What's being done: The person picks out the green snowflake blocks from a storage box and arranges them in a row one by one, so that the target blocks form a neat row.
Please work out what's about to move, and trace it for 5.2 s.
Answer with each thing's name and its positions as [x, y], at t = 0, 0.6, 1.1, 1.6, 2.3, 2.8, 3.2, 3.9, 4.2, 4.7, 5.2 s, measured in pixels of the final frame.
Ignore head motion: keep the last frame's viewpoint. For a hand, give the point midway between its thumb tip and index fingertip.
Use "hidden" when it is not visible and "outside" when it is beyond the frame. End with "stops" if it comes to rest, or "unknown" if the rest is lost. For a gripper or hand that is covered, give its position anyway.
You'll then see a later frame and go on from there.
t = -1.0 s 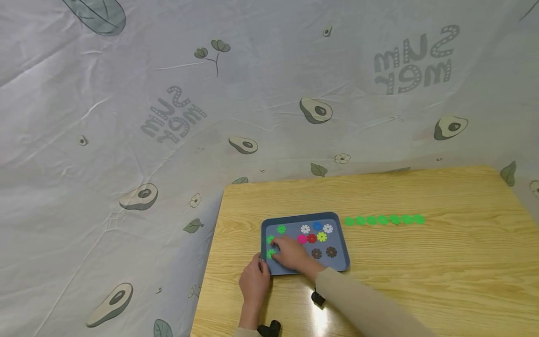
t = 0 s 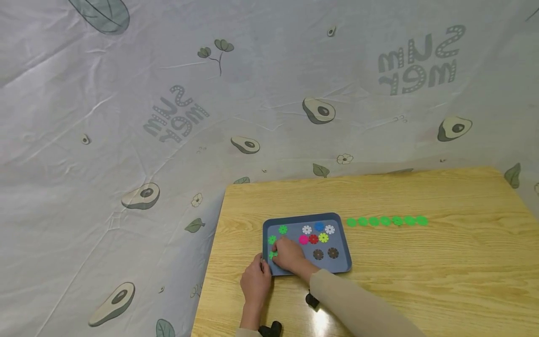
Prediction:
green snowflake block: [273, 255] [273, 254] [279, 241] [312, 218] [403, 209] [437, 217] stops
right hand: [279, 256] [279, 254] [284, 240] [318, 217] [409, 205] [444, 214] [444, 217] [433, 210] [396, 204] [326, 215] [286, 234]

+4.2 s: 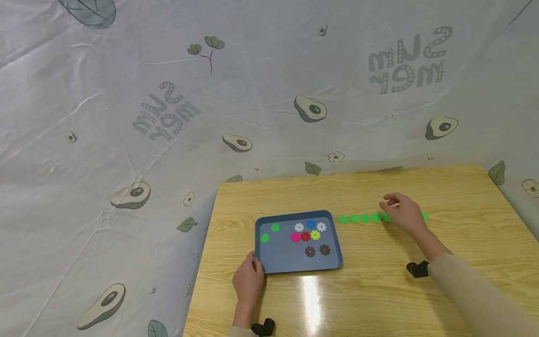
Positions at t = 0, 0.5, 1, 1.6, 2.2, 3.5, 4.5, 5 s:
green snowflake block: [265, 238] [265, 238] [265, 238] [266, 237] [267, 238] [335, 202] [436, 212] [434, 214]
right hand: [385, 201] [318, 212] [279, 232] [270, 237] [271, 239] [338, 202] [443, 209] [443, 212]

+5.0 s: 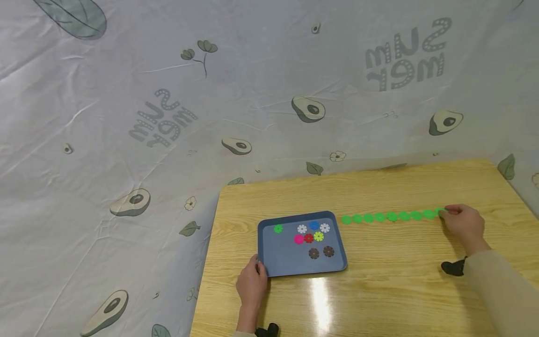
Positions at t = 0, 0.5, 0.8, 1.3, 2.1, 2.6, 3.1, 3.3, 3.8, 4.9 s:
green snowflake block: [278, 228] [278, 228] [278, 228] [278, 228] [278, 228] [278, 229] [279, 228] [279, 224] [293, 215] [445, 203]
right hand: [450, 210] [446, 208] [412, 204] [341, 212] [284, 228] [281, 231] [283, 228] [285, 225] [299, 214] [452, 201]

